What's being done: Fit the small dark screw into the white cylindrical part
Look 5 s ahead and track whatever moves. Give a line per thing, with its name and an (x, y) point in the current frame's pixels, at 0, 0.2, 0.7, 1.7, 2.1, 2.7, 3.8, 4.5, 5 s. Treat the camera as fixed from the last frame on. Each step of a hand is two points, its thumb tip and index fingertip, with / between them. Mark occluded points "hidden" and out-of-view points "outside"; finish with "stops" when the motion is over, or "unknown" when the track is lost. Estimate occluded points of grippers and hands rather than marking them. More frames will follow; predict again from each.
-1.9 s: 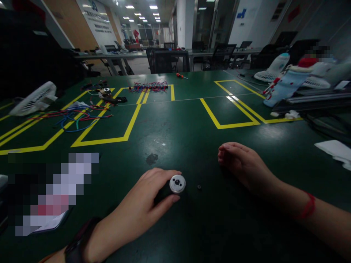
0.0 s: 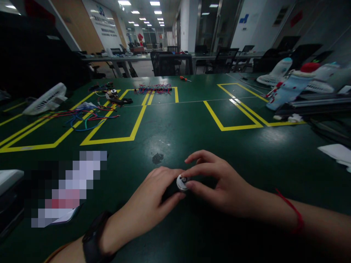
small dark screw: (184, 180) (184, 180) (184, 180) (184, 180) (200, 177) (204, 186) (199, 179) (183, 180) (184, 180)
right hand: (191, 184)/(184, 177) (208, 168)/(203, 169) (229, 145)/(226, 151) (187, 188)/(183, 179) (204, 180)/(200, 177) (208, 190)/(201, 181) (205, 184)/(198, 180) (188, 184)/(183, 180) (212, 166)/(209, 173)

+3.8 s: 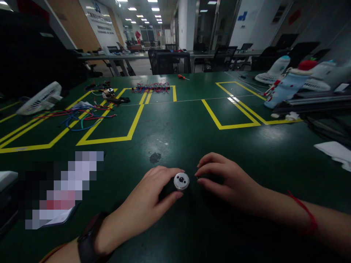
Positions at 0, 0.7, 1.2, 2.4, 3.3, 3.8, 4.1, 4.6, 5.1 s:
small dark screw: (196, 178) (180, 179) (181, 179) (181, 179) (200, 185) (202, 185) (202, 185) (202, 185) (195, 176)
right hand: (202, 183)/(195, 179) (184, 183)/(180, 179) (209, 165)/(206, 171) (188, 184)/(180, 176) (206, 187)/(200, 185) (213, 167)/(211, 169) (221, 156)/(218, 156) (206, 191)/(199, 181) (198, 180)/(194, 177)

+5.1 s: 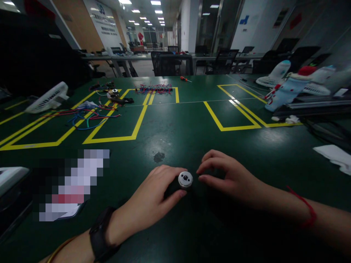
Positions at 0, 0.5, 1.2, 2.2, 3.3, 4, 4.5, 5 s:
small dark screw: (197, 175) (184, 178) (184, 179) (184, 177) (204, 184) (200, 184) (185, 176) (185, 178)
right hand: (201, 179)/(197, 176) (187, 183)/(184, 178) (216, 164)/(216, 171) (188, 180)/(183, 178) (222, 158)/(220, 159) (205, 187)/(201, 183) (188, 180)/(185, 175) (203, 172)/(198, 168)

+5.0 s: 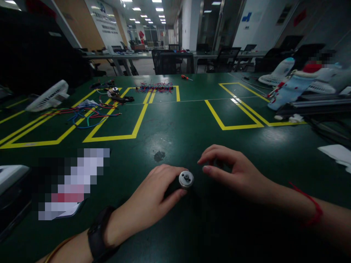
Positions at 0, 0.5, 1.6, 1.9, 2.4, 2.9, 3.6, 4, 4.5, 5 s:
small dark screw: (186, 177) (186, 177) (185, 177) (204, 176) (203, 184) (203, 184) (200, 179) (185, 176) stops
right hand: (204, 172)/(200, 168) (222, 160)/(221, 163) (188, 183)/(184, 179) (207, 179)/(203, 177) (208, 187)/(201, 183) (229, 152)/(225, 154) (203, 184)/(200, 180) (189, 181)/(185, 177) (216, 163)/(214, 167) (228, 151)/(226, 155)

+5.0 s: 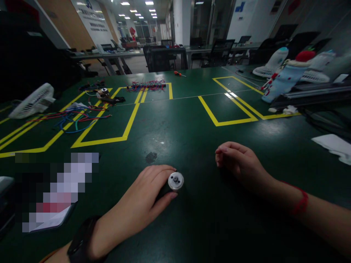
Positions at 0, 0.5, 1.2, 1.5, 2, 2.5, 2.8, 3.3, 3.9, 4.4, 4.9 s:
small dark screw: (176, 179) (176, 179) (196, 183) (197, 184) (198, 184) (198, 184) (188, 174) (175, 178) stops
right hand: (220, 148)/(218, 152) (198, 180)/(191, 174) (200, 185)/(197, 182) (202, 188)/(197, 185) (219, 146)/(218, 147) (204, 189)/(198, 182) (192, 178)/(188, 175) (179, 184)/(174, 179) (218, 152)/(216, 154) (212, 159)/(211, 162) (190, 187)/(179, 180)

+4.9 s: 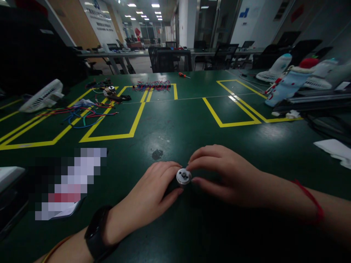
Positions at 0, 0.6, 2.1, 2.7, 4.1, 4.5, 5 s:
small dark screw: (184, 175) (200, 179) (202, 182) (184, 175) (184, 177) (184, 177) (184, 174)
right hand: (198, 183)/(188, 176) (206, 183)/(200, 179) (208, 188)/(201, 179) (187, 180)/(182, 174) (216, 162)/(217, 170) (209, 170)/(209, 174) (188, 177)/(184, 175)

